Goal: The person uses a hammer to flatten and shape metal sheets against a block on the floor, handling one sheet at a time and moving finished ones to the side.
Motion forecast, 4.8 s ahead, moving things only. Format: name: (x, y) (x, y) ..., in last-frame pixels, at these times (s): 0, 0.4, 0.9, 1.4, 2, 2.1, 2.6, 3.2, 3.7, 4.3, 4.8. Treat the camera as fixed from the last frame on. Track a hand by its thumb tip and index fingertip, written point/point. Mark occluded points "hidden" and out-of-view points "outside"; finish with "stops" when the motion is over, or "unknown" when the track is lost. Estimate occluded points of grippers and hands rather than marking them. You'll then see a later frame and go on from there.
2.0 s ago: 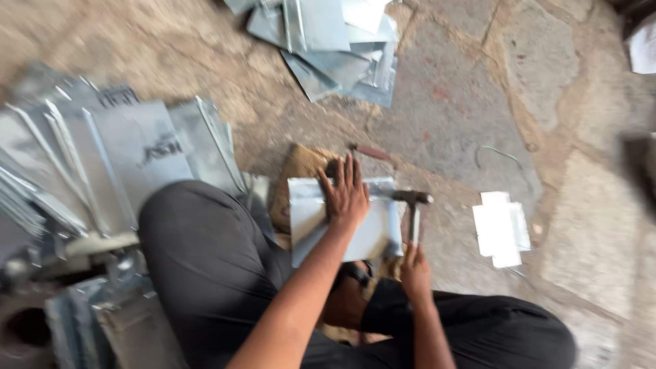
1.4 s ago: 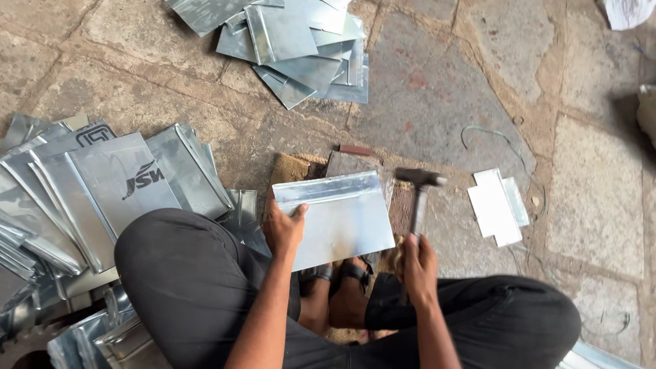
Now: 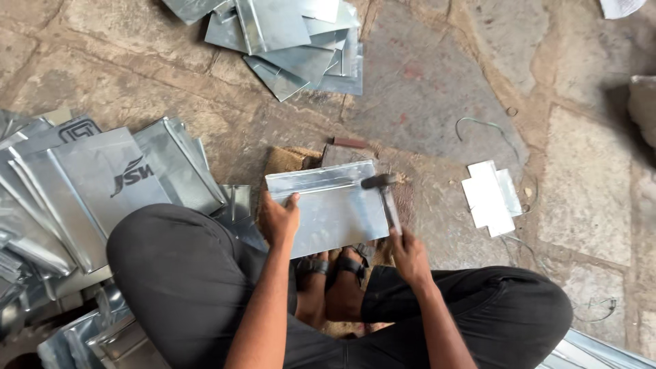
metal hammer: (391, 211) (405, 206) (415, 226) (436, 216) (423, 210) (413, 211) (383, 215) (521, 284) (575, 277) (571, 223) (519, 182)
plain metal sheet with folded seam: (328, 207) (329, 207) (332, 186) (384, 179) (370, 176) (366, 171) (371, 155) (379, 147) stops
left hand: (299, 194)/(276, 189) (299, 196)/(276, 192) (285, 197)/(284, 197) (352, 211)/(339, 212) (354, 140)/(330, 141) (350, 135)/(324, 135) (359, 130)/(326, 129) (365, 122)/(334, 121) (362, 120)/(333, 120) (358, 119)/(336, 123) (355, 118)/(335, 123)
right hand: (402, 228)/(398, 235) (402, 227)/(403, 236) (421, 228)/(410, 244) (431, 226)/(424, 239) (410, 229)/(406, 239) (403, 233)/(399, 243) (381, 235)/(382, 246) (431, 264)/(429, 264) (478, 257)/(464, 263) (508, 260)/(475, 257) (484, 238)/(466, 250)

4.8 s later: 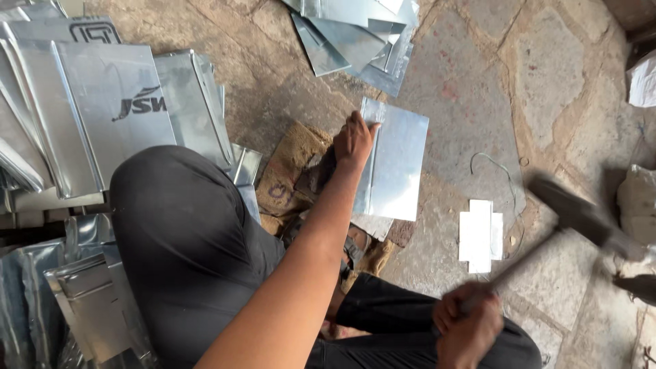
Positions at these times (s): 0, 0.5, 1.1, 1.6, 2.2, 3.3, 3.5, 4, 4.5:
metal hammer: (533, 251) (463, 224) (476, 246) (444, 245) (392, 253) (370, 255) (369, 264) (470, 315) (412, 265)
plain metal sheet with folded seam: (391, 161) (389, 160) (390, 156) (392, 158) (388, 159) (341, 166) (343, 178) (342, 171) (342, 169)
left hand: (378, 123)/(356, 120) (377, 121)/(356, 118) (372, 121)/(355, 122) (370, 117)/(356, 120) (367, 122)/(356, 124) (311, 149)/(287, 151) (317, 152)/(287, 152) (313, 148)/(285, 146) (311, 147)/(282, 144)
right hand: (483, 293)/(457, 297) (444, 276)/(425, 291) (442, 292)/(419, 297) (427, 291)/(408, 298) (383, 289)/(372, 303) (369, 267)/(355, 267) (364, 275)/(368, 264) (437, 328)/(439, 305) (399, 283)/(404, 266)

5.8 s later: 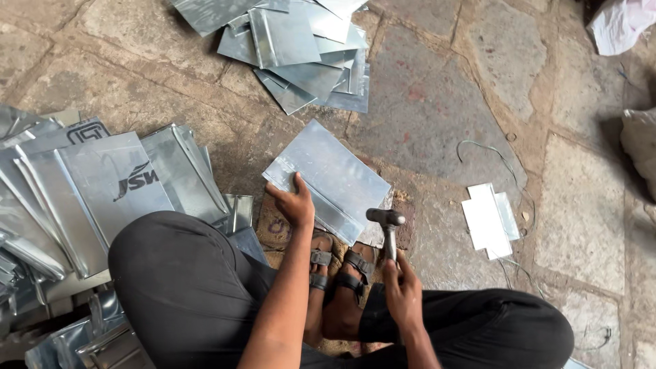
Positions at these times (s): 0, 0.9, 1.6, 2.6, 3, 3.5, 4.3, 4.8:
metal hammer: (390, 246) (405, 268) (409, 266) (403, 258) (406, 263) (406, 265) (409, 262) (422, 265)
plain metal sheet with folded seam: (327, 181) (314, 199) outside stops
metal sheet with JSW logo: (108, 187) (108, 187) (108, 187) (108, 187) (128, 188) (142, 190) (342, 170) (369, 188)
left hand: (297, 174)/(270, 178) (290, 155)/(290, 158) (317, 135)/(309, 133) (94, 256)/(64, 256) (107, 251)/(97, 250) (112, 227)/(99, 231) (312, 178)/(303, 175) (370, 211)/(356, 188)
right hand: (388, 262)/(389, 252) (402, 259)/(401, 260) (400, 258)/(399, 257) (395, 257)/(392, 254) (401, 255)/(396, 261) (401, 256)/(398, 260) (409, 254)/(406, 257) (424, 250)/(419, 256)

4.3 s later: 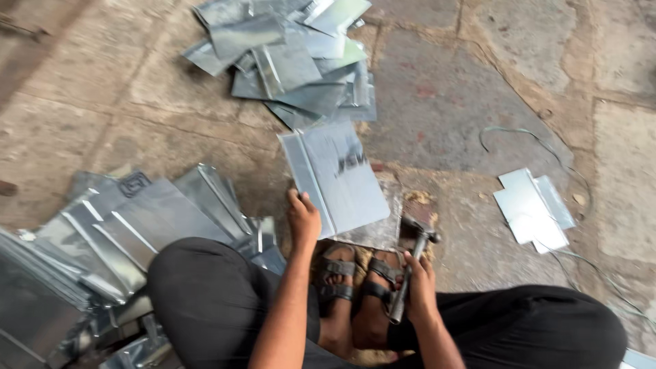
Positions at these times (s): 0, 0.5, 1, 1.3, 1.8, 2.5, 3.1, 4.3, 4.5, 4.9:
metal hammer: (412, 262) (425, 263) (424, 258) (429, 255) (380, 241) (373, 252) (378, 248) (571, 246) (520, 297) (506, 204)
metal sheet with JSW logo: (334, 179) (364, 191) (369, 208) (355, 189) (331, 161) (338, 166) (350, 163) (361, 158) (359, 160) (357, 162)
left hand: (305, 192)/(297, 190) (366, 215)/(350, 194) (334, 182)/(319, 178) (309, 186)/(307, 190) (320, 186)/(302, 190) (312, 186)/(309, 172) (332, 172)/(314, 178) (342, 168)/(320, 171) (341, 167)/(322, 170) (337, 168)/(317, 172)
right hand: (411, 254)/(410, 258) (424, 248)/(422, 254) (419, 256)/(423, 246) (419, 259)/(431, 248) (374, 271)/(389, 248) (370, 263)/(367, 279) (375, 262)/(376, 274) (501, 277)/(476, 276) (459, 257)/(436, 265) (480, 246)/(467, 259)

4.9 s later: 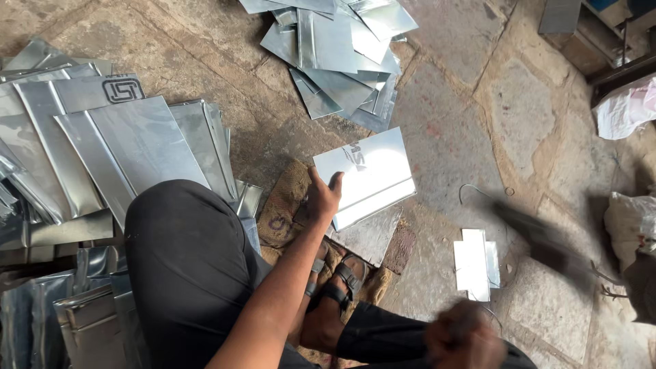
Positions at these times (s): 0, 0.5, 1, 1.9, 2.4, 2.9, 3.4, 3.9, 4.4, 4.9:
metal hammer: (512, 277) (388, 261) (502, 359) (388, 258) outside (568, 287) (403, 257) outside (577, 298) (402, 254)
metal sheet with JSW logo: (365, 177) (366, 182) (363, 180) (356, 182) (355, 183) (353, 184) (352, 187) (339, 180) (341, 183) (341, 188)
left hand: (341, 173)/(318, 168) (339, 175)/(314, 167) (339, 177)/(315, 173) (331, 175)/(309, 169) (330, 176)/(309, 171) (328, 177)/(304, 169) (326, 176)/(301, 164) (307, 171)/(288, 168) (314, 172)/(291, 169) (314, 170)/(292, 167)
right hand: (477, 303)/(459, 310) (395, 294)/(386, 304) (426, 295)/(417, 301) (392, 292)/(382, 304) (507, 331)/(477, 322) (531, 333)/(494, 335) (403, 290)/(392, 303) (520, 338)/(489, 324) (528, 342)/(509, 332) (405, 289)/(391, 301)

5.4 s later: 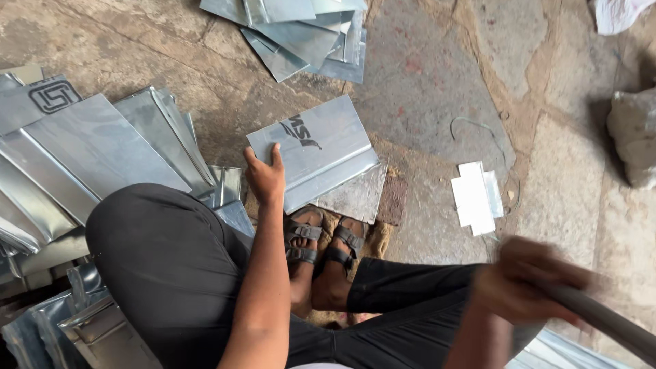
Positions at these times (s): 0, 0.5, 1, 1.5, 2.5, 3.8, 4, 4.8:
metal hammer: (594, 316) (503, 188) (390, 208) (404, 211) (400, 235) (400, 252) (398, 254) (361, 223)
metal sheet with JSW logo: (313, 152) (317, 154) (316, 157) (320, 167) (342, 181) (347, 201) (347, 201) (309, 160)
left hand: (279, 145)/(257, 149) (277, 144)/(253, 146) (277, 148)/(248, 148) (277, 159)/(245, 158) (303, 193)/(273, 180) (323, 256)/(321, 245) (315, 258)/(312, 249) (291, 184)/(293, 194)
right hand: (511, 261)/(485, 249) (495, 262)/(463, 253) (394, 245)/(387, 258) (404, 237)/(393, 250) (391, 243)/(389, 256) (392, 249)/(389, 261) (386, 251)/(384, 263) (335, 235)/(335, 238)

